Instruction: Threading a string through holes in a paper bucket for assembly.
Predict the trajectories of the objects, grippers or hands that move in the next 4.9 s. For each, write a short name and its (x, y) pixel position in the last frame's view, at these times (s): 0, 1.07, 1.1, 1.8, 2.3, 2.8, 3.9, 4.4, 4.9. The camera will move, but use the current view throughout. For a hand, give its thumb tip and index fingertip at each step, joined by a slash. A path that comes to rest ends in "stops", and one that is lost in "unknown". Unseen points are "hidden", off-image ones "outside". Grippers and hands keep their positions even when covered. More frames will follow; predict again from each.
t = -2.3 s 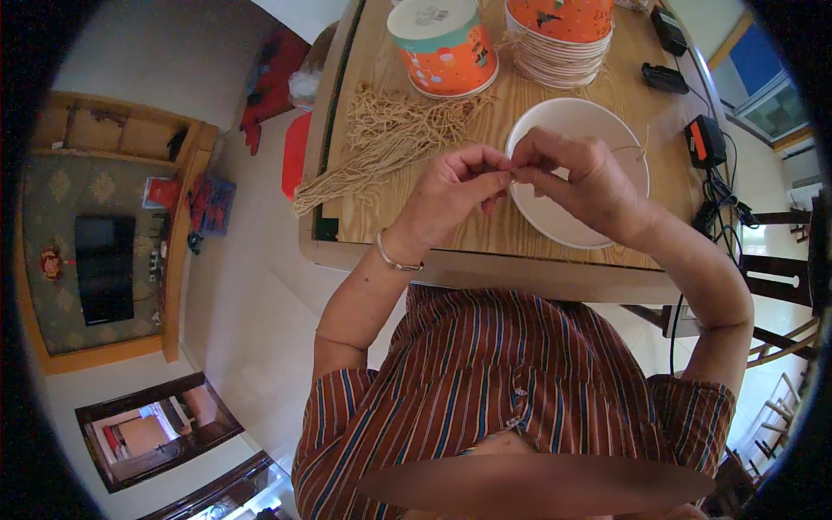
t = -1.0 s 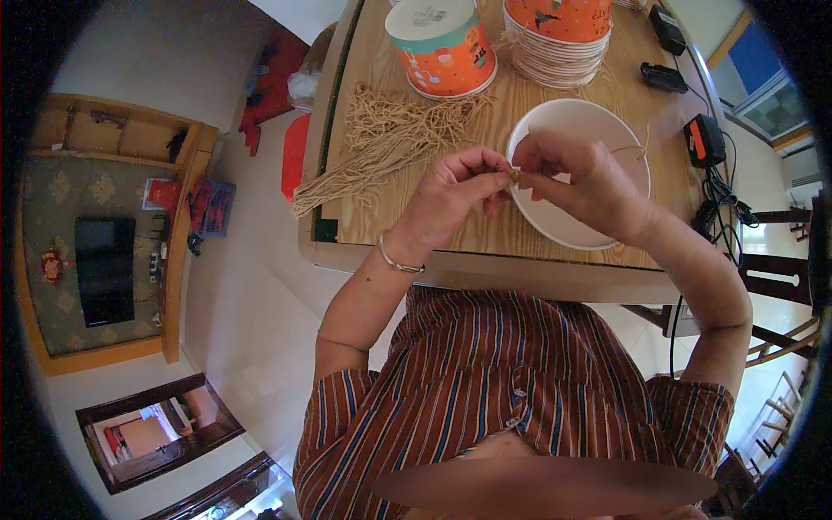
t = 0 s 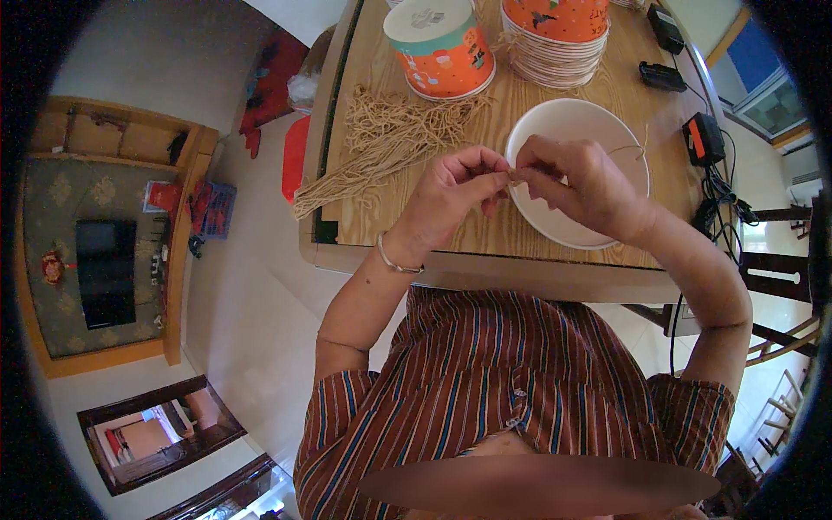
tan string handle: (512, 175) (521, 177) (519, 177) (515, 176) (512, 177) (517, 179) (502, 182) (497, 180) (492, 176)
left hand: (502, 179)/(509, 173) (508, 181)/(510, 173) (507, 180)/(510, 173) (501, 168)/(511, 170) (507, 176)/(514, 175) (505, 185)/(512, 178) (500, 193)/(499, 186) (503, 203)/(498, 199) (501, 201)/(498, 195)
right hand: (528, 173)/(532, 172) (529, 175)/(534, 187) (530, 174)/(534, 186) (530, 188)/(517, 164) (523, 174)/(525, 165) (519, 166)/(523, 169) (508, 172)/(514, 165) (505, 176)/(510, 169) (506, 184)/(511, 172)

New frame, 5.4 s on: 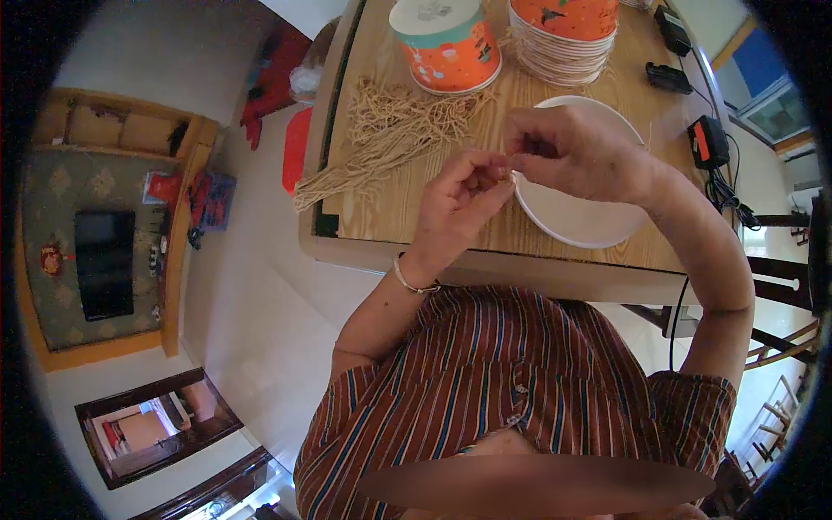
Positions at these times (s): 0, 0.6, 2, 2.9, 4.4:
orange paper bucket with string handle: (580, 174) (582, 174) (587, 185) (586, 196) hidden
tan string handle: (512, 173) (521, 174) (638, 136) (652, 196) hidden
left hand: (505, 186)/(501, 165) (508, 189)/(505, 184) (515, 174)/(510, 173) (512, 180)/(507, 164) unknown
right hand: (511, 167)/(516, 161) (533, 155)/(513, 137) (592, 98)/(604, 104) (639, 126)/(652, 121) unknown

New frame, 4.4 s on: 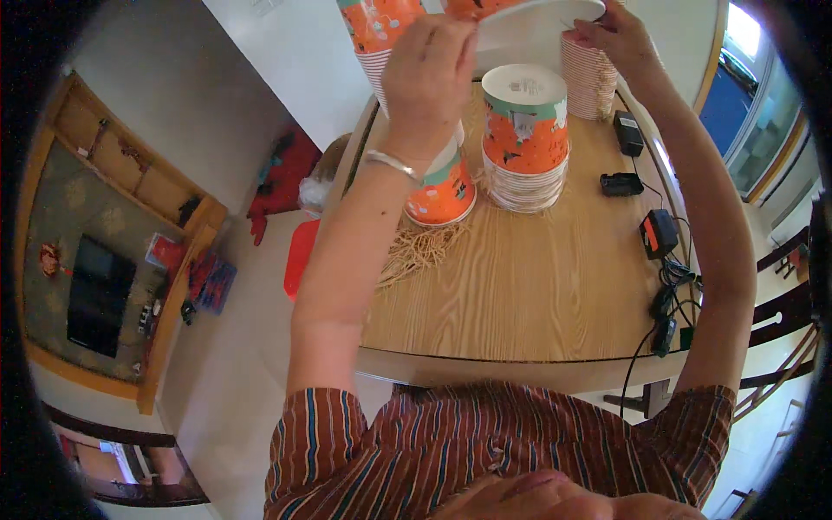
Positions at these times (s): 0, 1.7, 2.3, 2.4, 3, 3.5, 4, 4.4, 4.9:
orange paper bucket with string handle: (523, 19) (521, 77) (524, 97) (526, 97) (525, 105) (527, 115) (528, 119) stops
tan string handle: hidden (488, 107) (509, 135) (509, 136) (507, 147) (510, 161) (513, 167) stops
left hand: (469, 39)/(467, 30) (472, 113)/(472, 105) (476, 133)/(479, 126) (478, 134)/(480, 126) (474, 137)/(478, 126) (479, 151)/(480, 144) (479, 158)/(482, 150) (480, 157)/(479, 154) (481, 160)/(480, 158)
right hand: (576, 23)/(572, 4) (568, 95)/(565, 76) (575, 111)/(570, 95) (577, 111)/(572, 96) (577, 113)/(567, 110) (572, 119)/(562, 117) (571, 120)/(563, 118) (568, 121)/(561, 120) (568, 126)/(559, 125)

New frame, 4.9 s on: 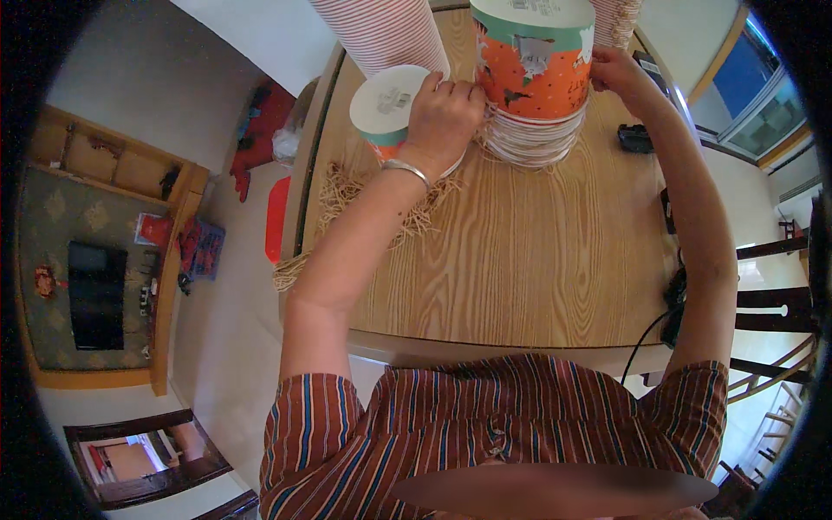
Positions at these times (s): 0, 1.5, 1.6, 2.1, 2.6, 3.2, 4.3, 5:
orange paper bucket with teal band: (399, 120) (408, 109) (387, 105) (366, 118) (263, 91) (310, 215) (500, 247) (523, 279)
orange paper bucket with teal band: hidden hidden hidden (415, 161) (397, 120) (395, 108) (405, 137) (405, 137)
left hand: (470, 103)/(469, 100) (416, 92)/(369, 43) (387, 85)/(338, 45) (343, 89)/(316, 68) (190, 95)/(204, 77) (221, 254)/(248, 213) (442, 286)/(448, 261) (400, 248)/(393, 238)
right hand: (580, 63)/(568, 61) (472, 168)/(468, 154) (456, 154)/(458, 145) (428, 137)/(419, 140) (446, 137)/(439, 143) (439, 117)/(428, 118) (523, 161)/(517, 150) (512, 212)/(502, 193)

